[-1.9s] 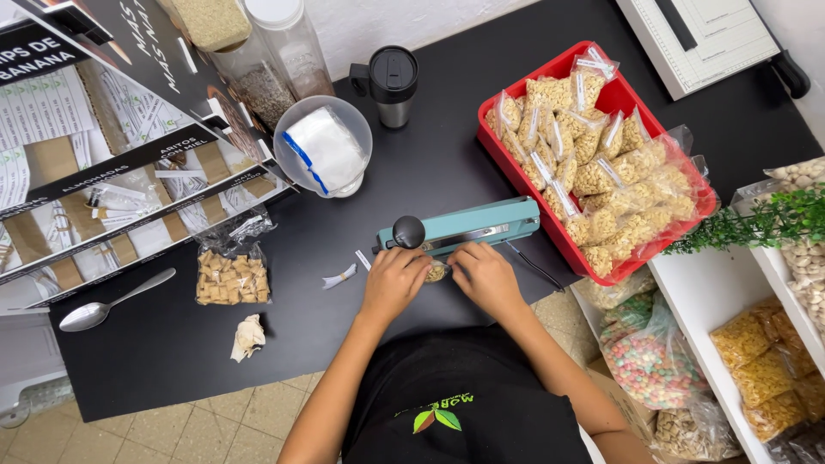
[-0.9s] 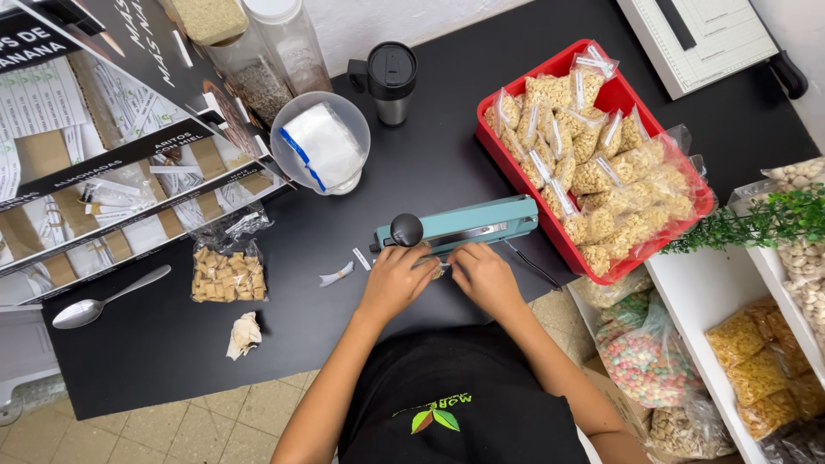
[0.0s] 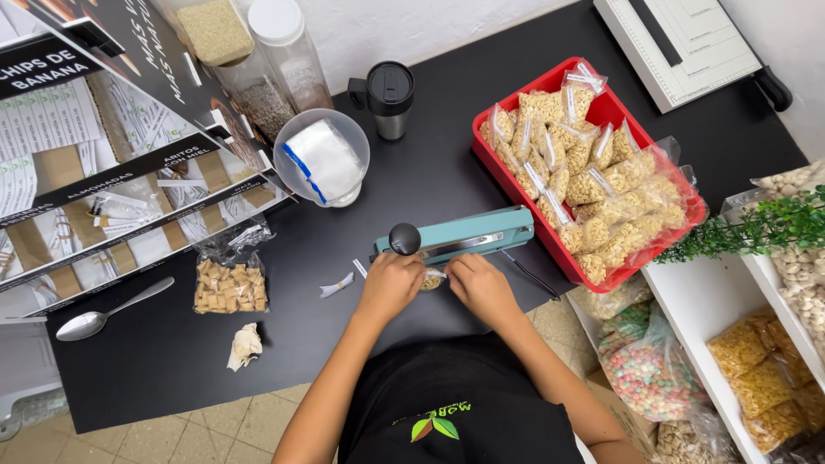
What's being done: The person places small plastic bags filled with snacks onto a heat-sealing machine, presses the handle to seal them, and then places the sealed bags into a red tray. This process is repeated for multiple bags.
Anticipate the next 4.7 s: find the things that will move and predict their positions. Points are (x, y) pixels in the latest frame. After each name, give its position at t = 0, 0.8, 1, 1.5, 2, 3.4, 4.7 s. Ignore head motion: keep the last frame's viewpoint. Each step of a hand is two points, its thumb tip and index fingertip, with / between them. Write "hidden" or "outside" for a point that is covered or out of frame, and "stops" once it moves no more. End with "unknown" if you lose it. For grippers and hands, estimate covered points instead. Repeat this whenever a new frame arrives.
left hand: (422, 273)/(421, 274) (421, 283)/(416, 278) (417, 285)/(416, 280) (408, 274)/(405, 261) (407, 272)/(407, 266) (420, 281)/(419, 277) (415, 267)/(415, 266)
right hand: (450, 277)/(452, 277) (450, 275)/(451, 275) (449, 276)/(449, 273) (447, 270)/(449, 259) (445, 271)/(446, 265) (436, 271)/(438, 272) (432, 280)/(433, 278)

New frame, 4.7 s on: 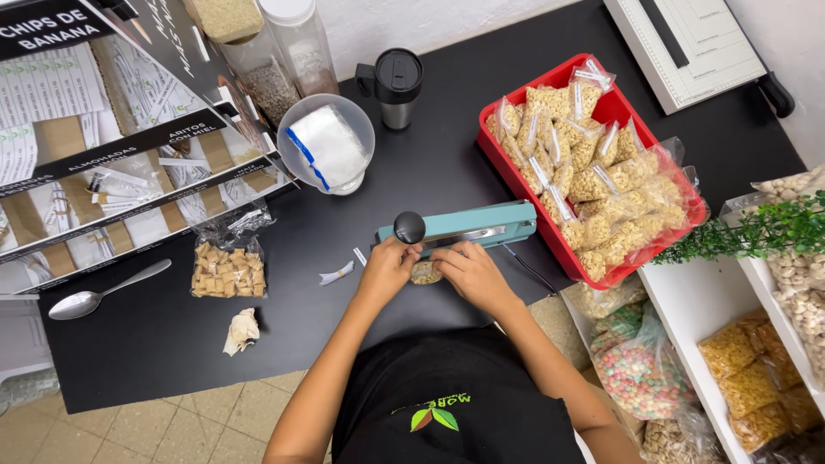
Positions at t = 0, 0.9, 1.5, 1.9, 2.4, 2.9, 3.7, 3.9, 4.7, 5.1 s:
left hand: (418, 256)/(417, 255) (422, 262)/(426, 259) (423, 265)/(427, 258) (422, 268)/(432, 246) (416, 270)/(419, 255) (413, 273)/(415, 266) (413, 267)/(412, 264) stops
right hand: (435, 269)/(436, 267) (434, 269)/(437, 270) (435, 267)/(436, 266) (435, 262)/(435, 261) (439, 259)/(436, 257) (452, 260)/(445, 258) (445, 260)/(441, 257) (444, 259)/(438, 256) (443, 259)/(444, 257) (429, 267)/(429, 259)

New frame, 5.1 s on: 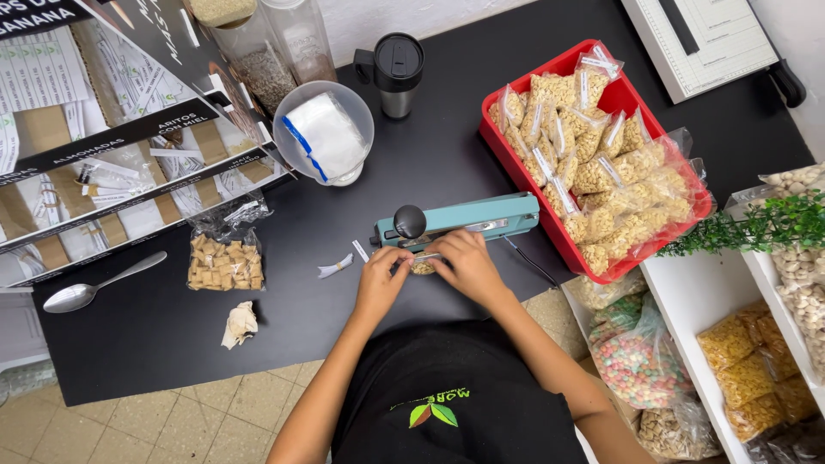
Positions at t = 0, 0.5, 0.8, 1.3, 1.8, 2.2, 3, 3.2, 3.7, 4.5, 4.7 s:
left hand: (411, 260)/(413, 259) (411, 260)/(413, 259) (410, 260)/(412, 258) (406, 259)/(408, 257) (415, 263)/(417, 249) (418, 259)/(417, 258) (418, 259)/(418, 259) (418, 259)/(417, 260) (414, 258)/(413, 261) (424, 257)/(416, 259) (400, 257)/(394, 262)
right hand: (429, 261)/(429, 253) (421, 257)/(430, 257) (441, 252)/(447, 253) (449, 252)/(454, 253) (446, 252)/(451, 253) (446, 252)/(453, 253) (430, 255)/(440, 257) (449, 249)/(457, 252) (431, 256)/(433, 258) (433, 255)/(436, 257) (437, 252)/(438, 253)

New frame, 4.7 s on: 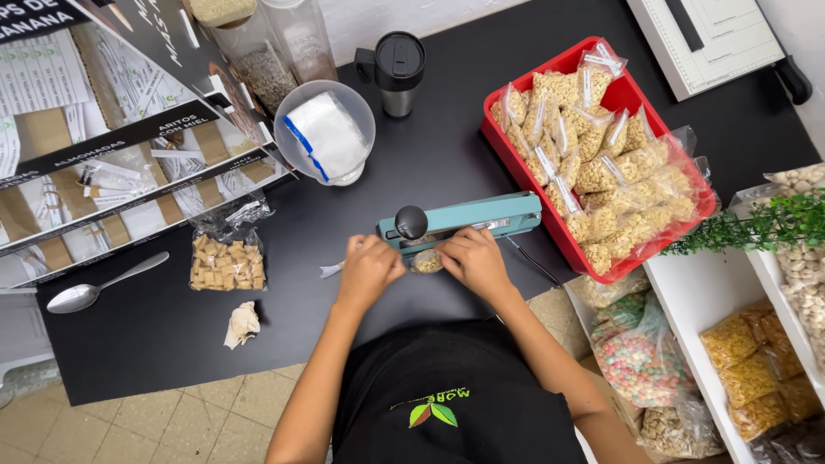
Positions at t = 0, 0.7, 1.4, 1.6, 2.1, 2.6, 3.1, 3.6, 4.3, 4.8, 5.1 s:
small clear snack bag with white label: (427, 262) (436, 259) (448, 262) (451, 268) (470, 263) (480, 259) stops
left hand: (400, 257)/(395, 263) (427, 257)/(422, 257) (439, 246)/(444, 244) (446, 246)/(451, 243) (439, 236)/(436, 235) (405, 194)/(421, 180) (435, 213)/(433, 199) (422, 218)/(422, 209) (413, 219)/(425, 211) stops
right hand: (438, 252)/(439, 253) (463, 245)/(472, 251) (454, 267)/(450, 242) (454, 270)/(450, 240) (467, 255)/(465, 235) (479, 244)/(473, 235) stops

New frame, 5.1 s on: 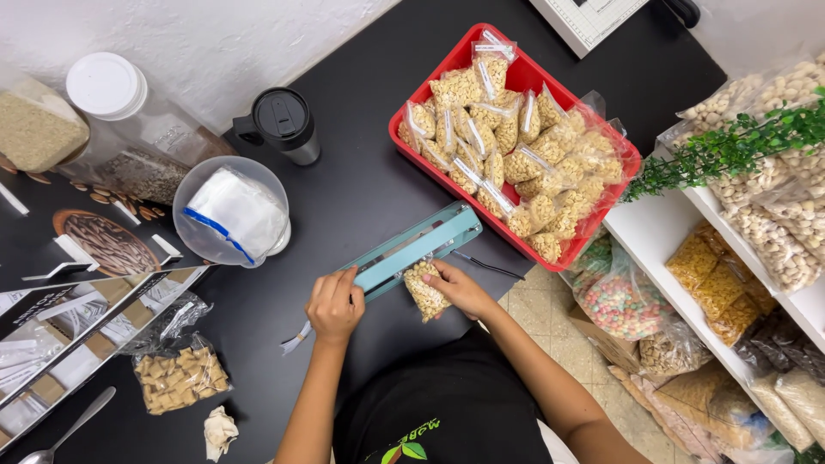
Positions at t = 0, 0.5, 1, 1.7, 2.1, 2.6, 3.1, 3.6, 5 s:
small clear snack bag with white label: (427, 289) (426, 289) (431, 296) (536, 177) (528, 185) (532, 159) stops
small clear snack bag: (521, 220) (521, 220) (521, 220) (521, 220) (521, 222) (521, 223) (521, 225) (439, 301) (403, 303)
left hand: (344, 280)/(355, 270) (347, 280)/(352, 267) (341, 293)/(351, 275) (309, 326)/(314, 311) (317, 325)/(323, 310) (325, 329)/(329, 314) (319, 339)/(326, 325) (426, 348)/(408, 297) (398, 326)/(395, 300)
right hand: (421, 276)/(415, 268) (420, 274)/(414, 266) (425, 286)/(419, 275) (525, 191)/(546, 163) (532, 203)/(539, 163) (530, 195)/(520, 151) (533, 221)/(533, 219) (458, 304)/(455, 297) (400, 329)/(396, 295)

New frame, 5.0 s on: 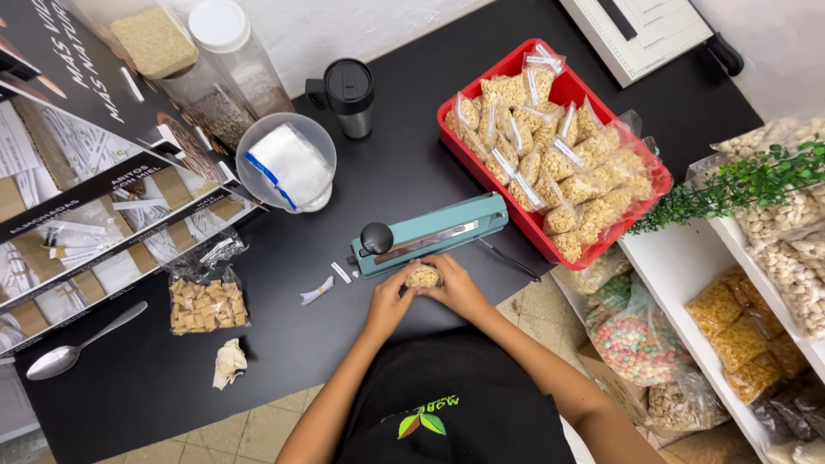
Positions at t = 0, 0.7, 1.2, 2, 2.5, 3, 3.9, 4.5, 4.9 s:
left hand: (417, 289)/(419, 263) (406, 276)/(413, 271) (396, 275)/(401, 275) (405, 274)/(405, 258) (413, 276)/(411, 258) (386, 275)/(378, 271) (416, 274)/(414, 259) (404, 270)/(400, 264) (410, 280)/(405, 258)
right hand: (418, 293)/(420, 260) (431, 274)/(434, 274) (431, 271)/(435, 272) (428, 270)/(429, 268) (418, 276)/(418, 253) (429, 267)/(428, 250) (440, 274)/(438, 258) (431, 268)/(433, 268) (430, 267)/(431, 270)

